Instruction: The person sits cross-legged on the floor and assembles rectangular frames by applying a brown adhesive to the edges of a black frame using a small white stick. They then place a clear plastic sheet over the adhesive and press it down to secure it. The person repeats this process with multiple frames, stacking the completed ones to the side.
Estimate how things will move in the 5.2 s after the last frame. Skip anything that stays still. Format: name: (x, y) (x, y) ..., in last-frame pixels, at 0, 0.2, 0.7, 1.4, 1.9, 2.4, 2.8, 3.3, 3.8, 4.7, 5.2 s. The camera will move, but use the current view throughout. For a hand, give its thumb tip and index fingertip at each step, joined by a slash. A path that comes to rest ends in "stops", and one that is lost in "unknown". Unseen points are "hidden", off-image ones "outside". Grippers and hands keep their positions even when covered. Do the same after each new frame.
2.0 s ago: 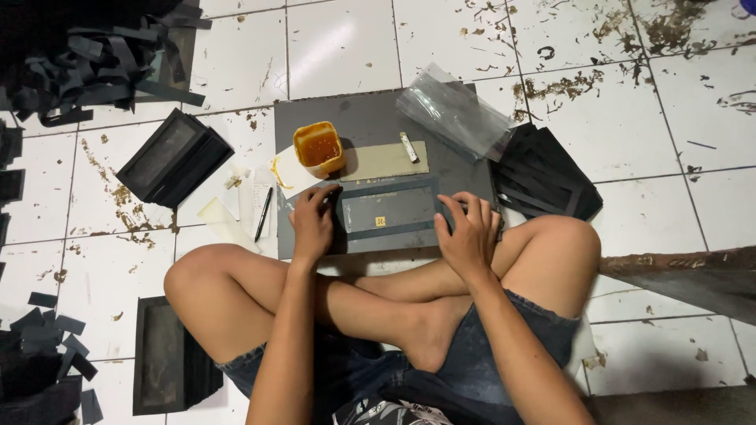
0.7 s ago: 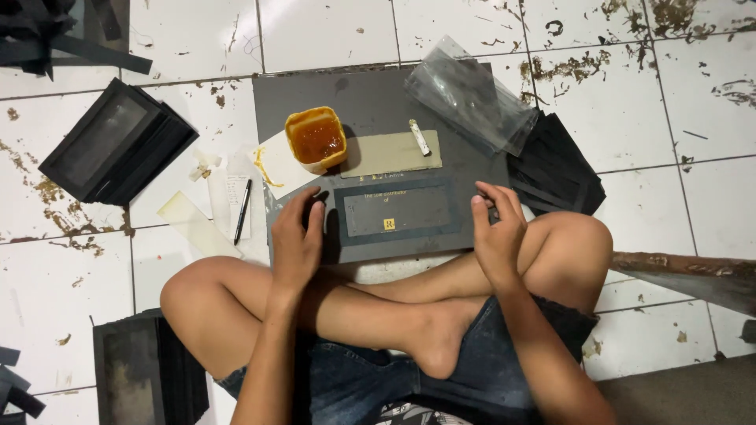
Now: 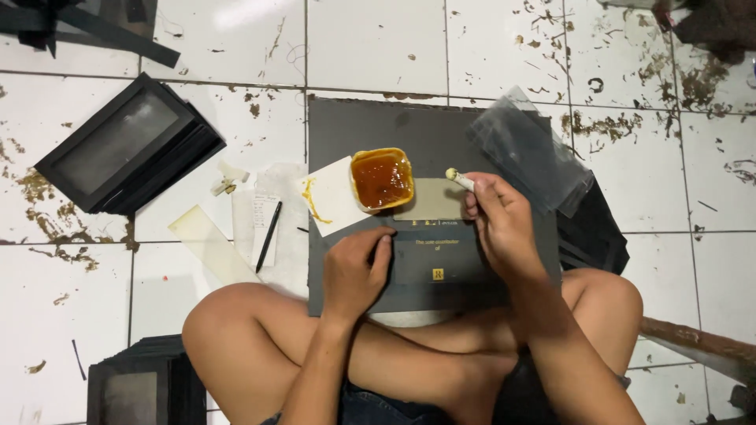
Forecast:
small white glue applicator stick: (464, 181) (428, 181) (386, 181) (489, 236) (530, 233) (495, 226) (473, 229) (531, 225) (416, 238) (486, 236) (468, 196)
left hand: (385, 239)/(392, 232) (386, 239)/(393, 232) (383, 236)/(392, 231) (376, 235)/(379, 217) (388, 266)/(390, 235) (389, 273)/(388, 237) (389, 269)/(386, 235) (387, 270)/(388, 240) (381, 263)/(378, 239) stops
right hand: (476, 182)/(464, 176) (436, 186)/(440, 169) (385, 179)/(383, 171) (501, 227)/(492, 223) (537, 231)/(537, 224) (500, 228)/(498, 222) (479, 229)/(477, 223) (551, 224)/(553, 213) (417, 243)/(418, 234) (485, 238)/(486, 234) (477, 205)/(485, 188)

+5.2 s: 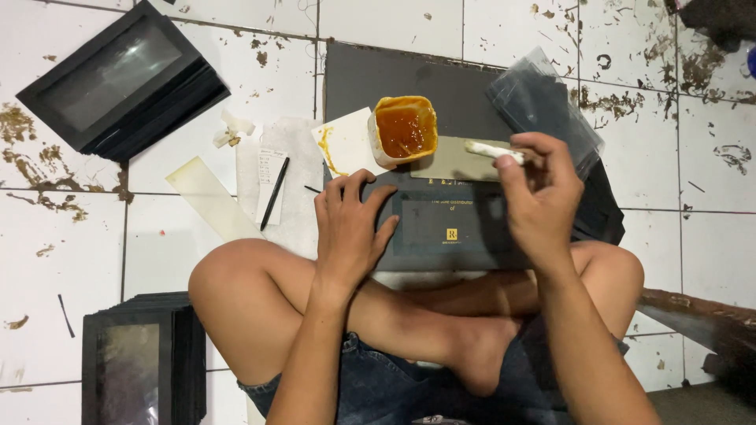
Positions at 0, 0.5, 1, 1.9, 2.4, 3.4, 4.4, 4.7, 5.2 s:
small white glue applicator stick: (494, 151) (417, 128) (467, 176) (486, 198) (459, 202) (513, 199) (442, 131) (413, 132) (451, 188)
left hand: (394, 220)/(393, 191) (394, 220)/(394, 197) (392, 215)/(397, 193) (398, 217)/(397, 192) (398, 216)/(401, 194) (399, 215)/(402, 193) (397, 216)/(397, 195) (395, 214)/(394, 193) (393, 195)/(395, 183)
right hand: (504, 159)/(514, 142) (418, 128)/(421, 120) (475, 173)/(473, 172) (490, 203)/(483, 199) (462, 204)/(460, 200) (511, 195)/(511, 195) (446, 134)/(443, 125) (416, 123)/(419, 121) (459, 174)/(458, 170)

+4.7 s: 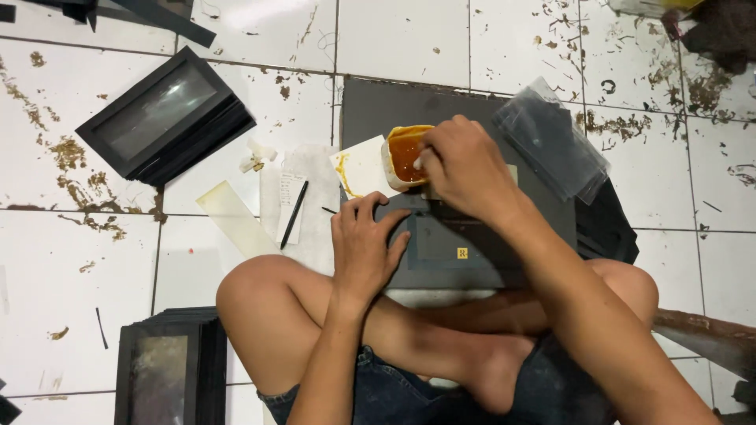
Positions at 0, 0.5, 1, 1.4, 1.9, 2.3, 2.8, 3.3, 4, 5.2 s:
small white glue applicator stick: (423, 159) (459, 211) (433, 221) (425, 241) (441, 249) (424, 237) (426, 255) (437, 265) (434, 263) (419, 153)
left hand: (408, 236)/(406, 216) (406, 218)/(407, 207) (408, 211)/(405, 202) (407, 208)/(400, 203) (407, 210)/(402, 204) (407, 211)/(402, 203) (407, 212)/(402, 203) (407, 211)/(403, 203) (406, 212)/(402, 203) (408, 225)/(409, 213)
right hand: (425, 151)/(428, 150) (467, 198)/(465, 194) (426, 225)/(424, 223) (424, 238)/(423, 236) (447, 255)/(442, 246) (425, 239)/(418, 236) (427, 253)/(423, 250) (436, 262)/(435, 263) (425, 261)/(432, 262) (410, 151)/(425, 144)

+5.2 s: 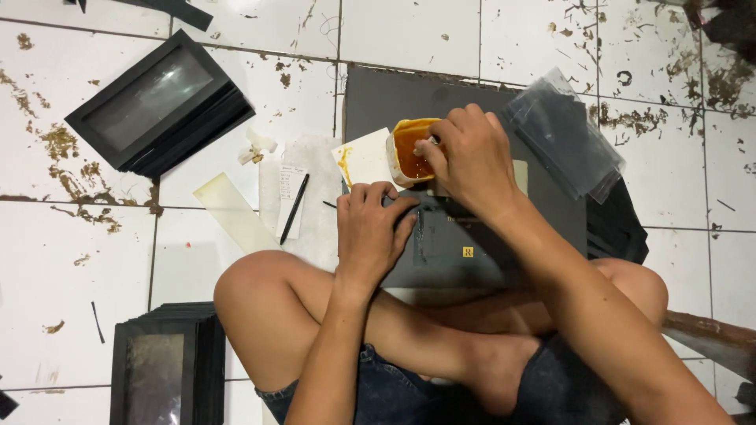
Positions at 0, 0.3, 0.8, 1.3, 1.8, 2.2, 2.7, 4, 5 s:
small white glue applicator stick: (426, 144) (462, 149) (496, 226) (467, 258) (481, 259) (491, 257) (491, 256) (476, 255) (439, 134)
left hand: (413, 219)/(415, 206) (408, 216)/(413, 207) (418, 237)/(418, 218) (419, 249)/(418, 217) (418, 250)/(417, 217) (418, 251)/(417, 218) (418, 250)/(417, 217) (418, 248)/(418, 214) (416, 253)/(419, 221)
right hand: (418, 142)/(433, 135) (469, 141)/(469, 146) (512, 214)/(503, 214) (466, 262)/(467, 253) (479, 260)/(478, 256) (489, 259)/(489, 256) (489, 261)/(489, 254) (472, 261)/(470, 255) (432, 134)/(438, 127)

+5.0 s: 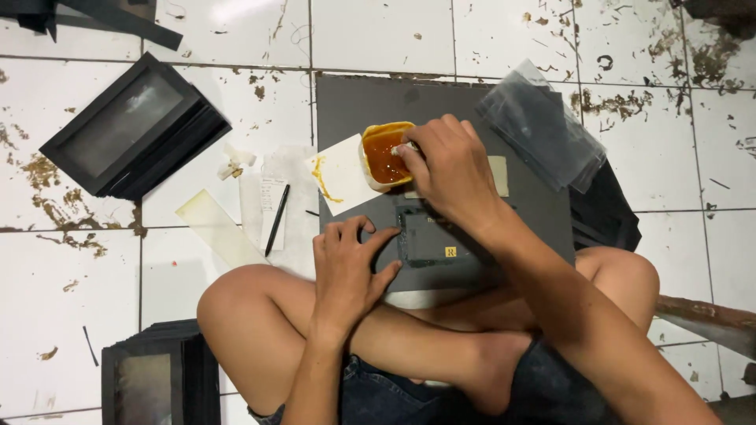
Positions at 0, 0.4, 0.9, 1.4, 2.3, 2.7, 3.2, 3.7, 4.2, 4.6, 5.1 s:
small white glue applicator stick: (405, 148) (431, 159) (525, 236) (506, 259) (526, 253) (535, 254) (563, 237) (529, 217) (531, 218) (538, 262) (562, 217)
left hand: (398, 266)/(397, 234) (398, 264)/(396, 233) (398, 265)/(398, 233) (397, 262)/(397, 229) (398, 260)/(398, 229) (400, 260)/(400, 228) (426, 240)/(429, 227) (497, 197)/(497, 195) (492, 198)/(488, 193) (496, 195)/(492, 191) (500, 190)/(494, 187)
right hand: (399, 148)/(404, 140) (428, 158)/(428, 157) (537, 237)/(532, 227) (505, 261)/(503, 254) (527, 261)/(523, 256) (531, 262)/(527, 255) (571, 236)/(567, 231) (530, 220)/(535, 211) (528, 216)/(527, 215) (538, 263)/(537, 259) (575, 216)/(567, 212)

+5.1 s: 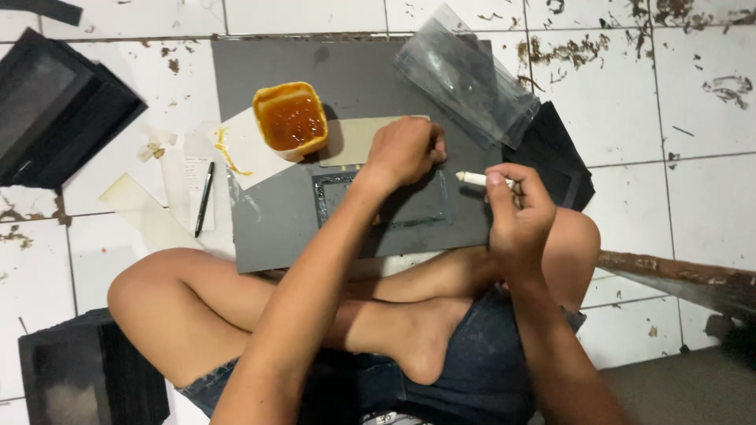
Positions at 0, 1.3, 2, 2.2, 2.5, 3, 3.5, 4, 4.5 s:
small white glue applicator stick: (483, 179) (474, 126) (451, 181) (453, 201) (458, 223) (457, 238) (486, 209) (378, 119) (379, 122)
left hand: (438, 155)/(433, 153) (430, 159)/(432, 149) (436, 166)/(425, 150) (435, 165)/(425, 150) (435, 164)/(424, 152) (430, 160)/(425, 150) (377, 160)/(382, 156) (297, 238)/(298, 230) (289, 232)/(288, 224)
right hand: (495, 177)/(488, 173) (488, 118)/(479, 115) (452, 180)/(448, 176) (450, 196)/(449, 195) (458, 217)/(456, 219) (461, 238)/(457, 235) (488, 223)/(495, 207) (396, 133)/(392, 118) (499, 137)/(509, 133)

